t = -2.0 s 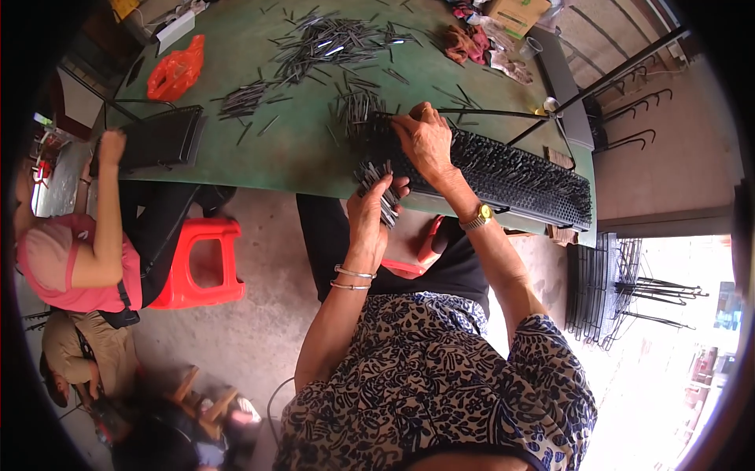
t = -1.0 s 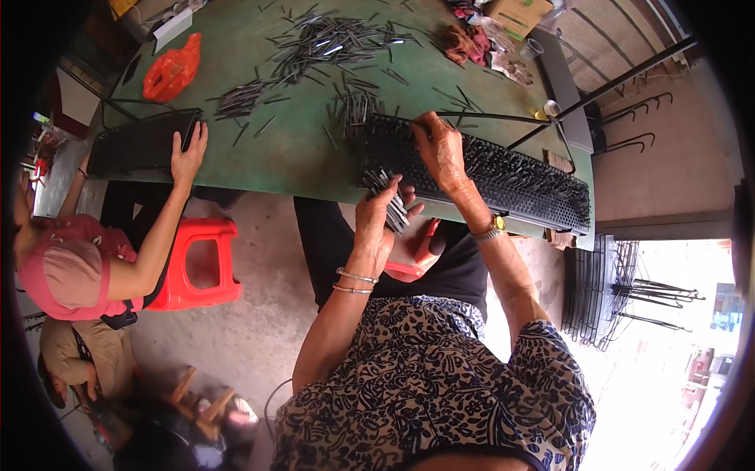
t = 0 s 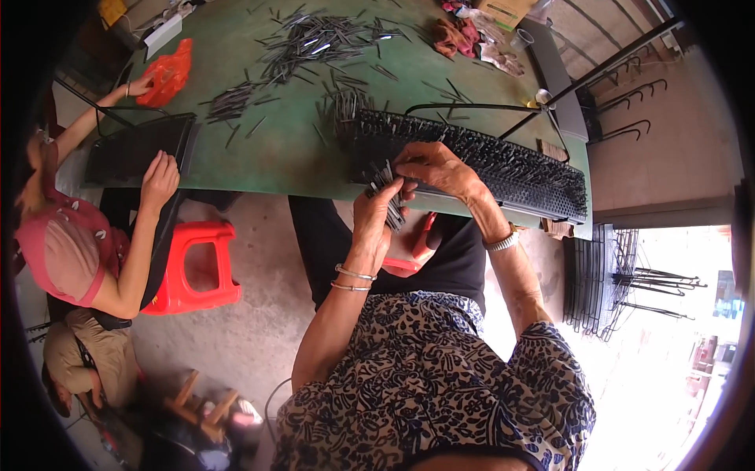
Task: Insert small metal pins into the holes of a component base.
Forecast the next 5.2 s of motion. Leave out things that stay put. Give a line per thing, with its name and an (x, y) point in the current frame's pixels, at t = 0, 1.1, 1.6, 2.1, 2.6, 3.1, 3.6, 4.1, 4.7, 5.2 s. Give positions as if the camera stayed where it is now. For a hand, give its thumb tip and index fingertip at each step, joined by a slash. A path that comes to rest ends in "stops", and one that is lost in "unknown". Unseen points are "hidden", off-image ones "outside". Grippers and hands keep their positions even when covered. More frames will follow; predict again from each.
bundle of thin metal pins: (388, 193) (395, 195) (393, 193) (393, 192) (397, 196) (396, 197) (408, 201) stops
left hand: (399, 177)/(398, 174) (402, 180)/(406, 177) (401, 176)/(401, 179) (402, 175)/(403, 178) (410, 179)/(412, 179) (407, 177)/(411, 179) (415, 183)/(420, 182) (423, 181)/(419, 188) (413, 181)/(414, 183) (416, 179)/(417, 181)
right hand: (401, 170)/(399, 170) (417, 118)/(419, 115) (408, 124)/(408, 117) (406, 126)/(407, 118) (415, 171)/(413, 171) (429, 162)/(428, 163) (436, 119)/(440, 118) (433, 122)/(436, 121) (414, 130)/(415, 125) (423, 130)/(424, 123)

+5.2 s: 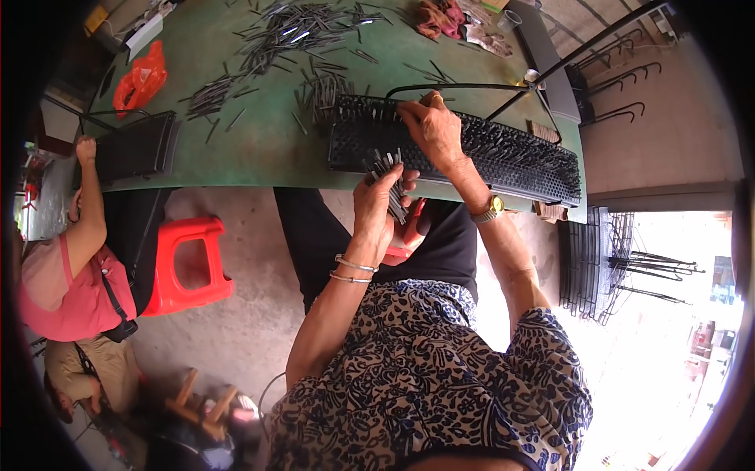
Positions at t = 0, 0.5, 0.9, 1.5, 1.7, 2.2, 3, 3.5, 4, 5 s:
bundle of thin metal pins: (390, 183) (395, 184) (400, 184) (397, 184) (397, 184) (393, 183) (394, 183) (394, 183) (383, 183) (306, 141)
left hand: (398, 164)/(399, 166) (411, 165)/(410, 164) (404, 160)/(408, 160) (402, 162)/(411, 164) (403, 161)/(411, 164) (401, 165)/(408, 166) (401, 163)/(408, 165) (400, 163)/(408, 164) (399, 163)/(403, 168) (313, 128)/(305, 128)
right hand: (404, 113)/(405, 106) (413, 158)/(413, 158) (429, 109)/(430, 106) (427, 108)/(428, 105) (425, 108)/(426, 106) (421, 115)/(423, 109) (414, 112)/(416, 105) (422, 115)/(424, 108) (399, 160)/(397, 161) (363, 100)/(367, 99)

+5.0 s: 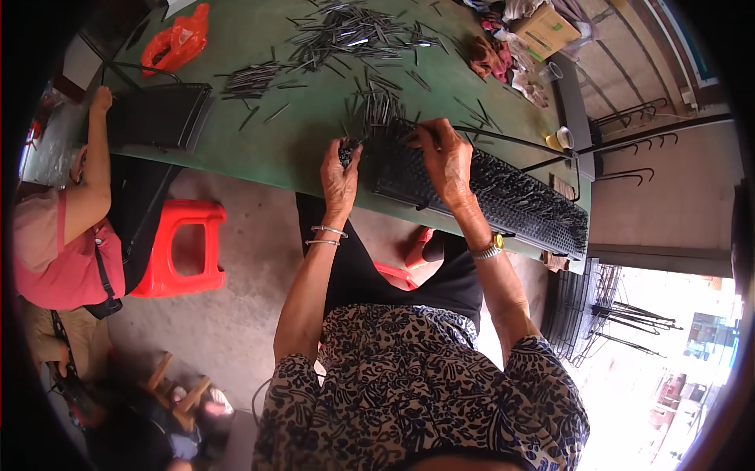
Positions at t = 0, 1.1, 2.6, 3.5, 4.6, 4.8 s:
bundle of thin metal pins: (348, 153) (379, 209) (403, 213) (404, 212) stops
left hand: (359, 143)/(348, 140) (385, 193)/(390, 193) (416, 202)/(419, 203) stops
right hand: (421, 129)/(423, 129) (418, 130)/(419, 127) (423, 189)/(419, 190) (441, 136)/(443, 136) (424, 145)/(424, 136) (430, 147)/(433, 136)

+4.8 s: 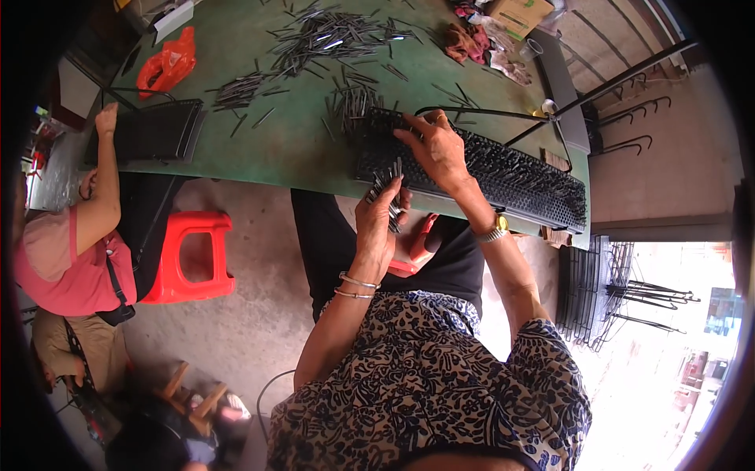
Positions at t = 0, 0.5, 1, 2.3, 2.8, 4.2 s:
bundle of thin metal pins: (388, 193) (383, 202) (395, 202) (400, 198) stops
left hand: (398, 179)/(399, 181) (393, 178)/(395, 180) (400, 184)/(406, 181) (406, 185)/(411, 183) (413, 186)/(419, 186) (414, 183)/(417, 184)
right hand: (405, 131)/(407, 120) (420, 140)/(419, 141) (423, 127)/(423, 124) (412, 136)/(418, 126) (420, 171)/(416, 175) (426, 132)/(426, 125)

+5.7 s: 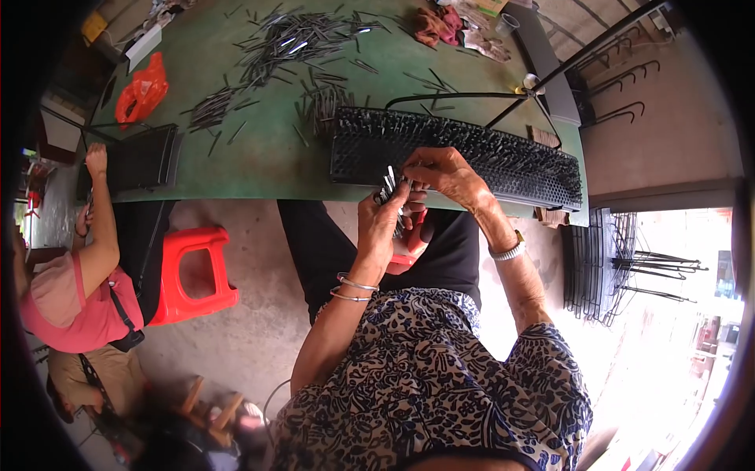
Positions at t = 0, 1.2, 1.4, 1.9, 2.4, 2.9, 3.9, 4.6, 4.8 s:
bundle of thin metal pins: (392, 197) (412, 198) (413, 198) (413, 201) (408, 198) stops
left hand: (407, 182)/(412, 186) (417, 178)/(421, 177) (417, 177)/(424, 175) (420, 182)/(426, 181) stops
right hand: (409, 173)/(406, 172) (428, 121)/(427, 118) (427, 121)/(427, 118) (424, 126)/(425, 121) (419, 121)/(417, 116) (419, 126)/(414, 120) (416, 132)/(415, 117) (424, 139)/(429, 122) (426, 172)/(425, 170)

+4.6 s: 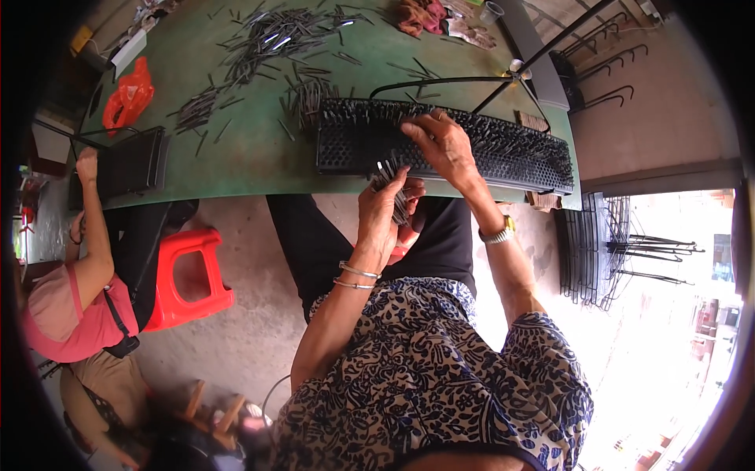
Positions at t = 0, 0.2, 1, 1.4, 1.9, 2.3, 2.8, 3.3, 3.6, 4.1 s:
right hand: (410, 127)/(414, 110) (413, 159)/(412, 158) (420, 136)/(422, 125) (441, 112)/(448, 109) (421, 135)/(423, 127) (445, 129)/(448, 127) (430, 118)/(433, 114) (426, 123)/(431, 117) (420, 168)/(418, 165) (441, 122)/(443, 119)

